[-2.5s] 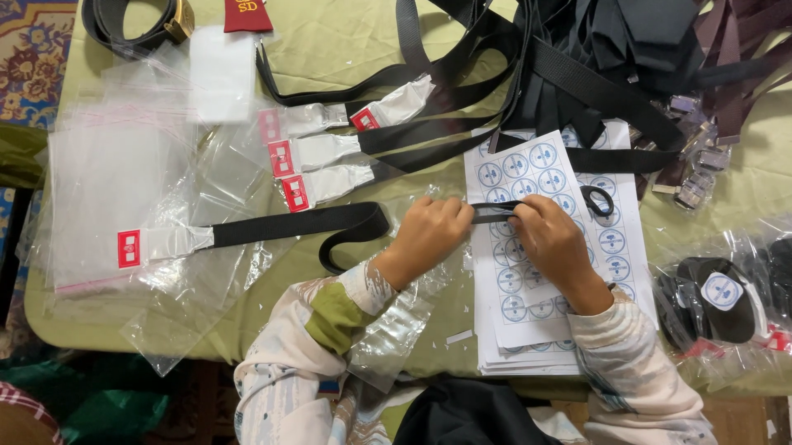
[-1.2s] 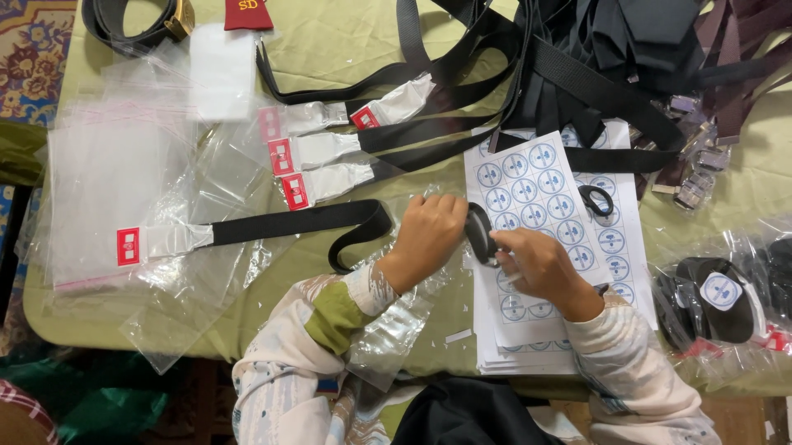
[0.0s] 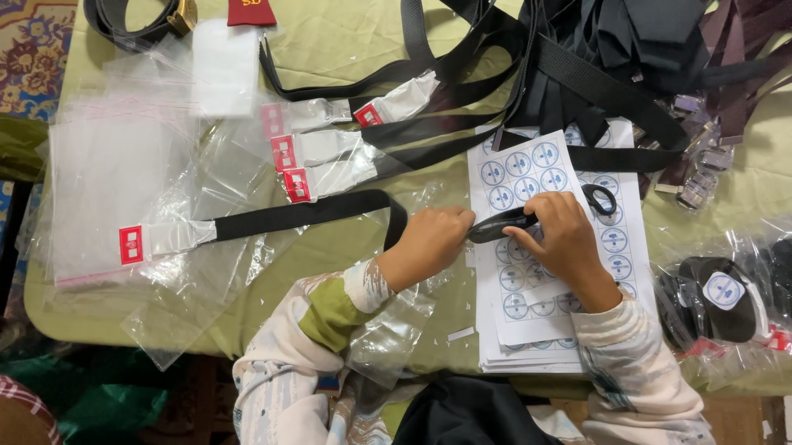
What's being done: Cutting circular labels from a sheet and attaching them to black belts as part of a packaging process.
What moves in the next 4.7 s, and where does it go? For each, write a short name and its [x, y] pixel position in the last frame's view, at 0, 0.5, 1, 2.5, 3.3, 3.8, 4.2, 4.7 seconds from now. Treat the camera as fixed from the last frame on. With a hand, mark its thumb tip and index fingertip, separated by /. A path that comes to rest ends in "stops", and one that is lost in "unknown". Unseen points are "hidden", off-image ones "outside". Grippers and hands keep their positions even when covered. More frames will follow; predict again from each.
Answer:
black belt with red buckle in white wrap: [374, 200] [375, 201] [375, 200] [374, 198] [373, 198] [372, 201] [372, 204] [374, 219]
sheet of round blue labels: [537, 210] [537, 210] [537, 210] [568, 224] stops
left hand: [455, 244]/[463, 229] [466, 240]/[463, 227] [464, 230]/[456, 224] [477, 233]/[470, 232] [462, 233]/[460, 224] [460, 239]/[461, 224] [461, 233]/[453, 212] [468, 234]/[453, 215]
right hand: [507, 227]/[528, 212] [504, 229]/[521, 201] [499, 237]/[502, 207] [501, 239]/[505, 224] [487, 257]/[495, 212] [506, 247]/[481, 220] [492, 248]/[480, 238] [489, 248]/[478, 239]

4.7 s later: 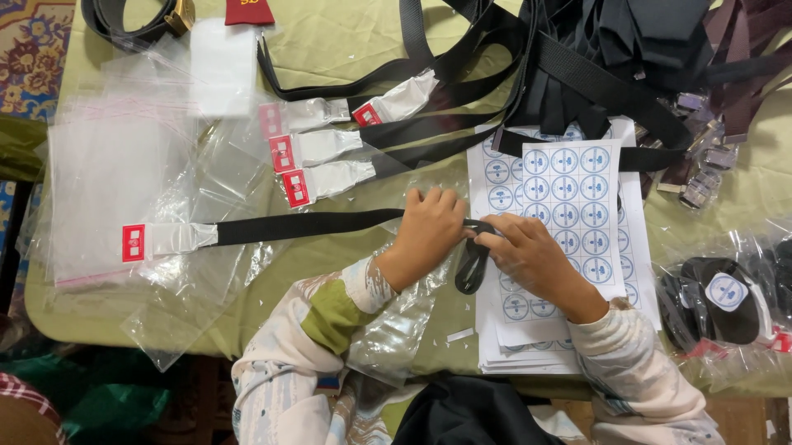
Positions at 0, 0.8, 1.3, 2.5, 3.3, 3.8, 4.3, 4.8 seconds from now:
sheet of round blue labels: [572, 222] [572, 222] [589, 216] stops
left hand: [469, 234]/[454, 215] [446, 260]/[458, 212] [461, 234]/[449, 216] [458, 222]/[456, 210] [444, 227]/[451, 219] [461, 239]/[453, 221] [455, 229]/[454, 214] [456, 222]/[456, 209]
right hand: [490, 248]/[479, 239] [499, 243]/[497, 231] [504, 228]/[510, 211] [495, 244]/[479, 238] [492, 247]/[504, 221] [491, 243]/[502, 208] [497, 256]/[485, 245] [489, 255]/[480, 242]

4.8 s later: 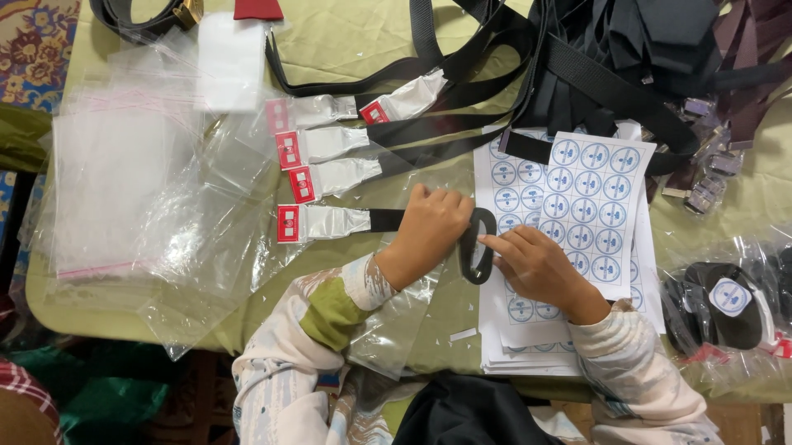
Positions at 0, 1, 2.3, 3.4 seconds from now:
black belt with red buckle in white wrap: [394, 220] [476, 234] [513, 218] [498, 230]
left hand: [461, 221]/[461, 209] [462, 225]/[462, 215] [477, 269]/[495, 223] [479, 244]/[492, 240]
right hand: [493, 256]/[485, 242] [492, 256]/[506, 214] [508, 224]/[540, 189] [501, 262]/[498, 232]

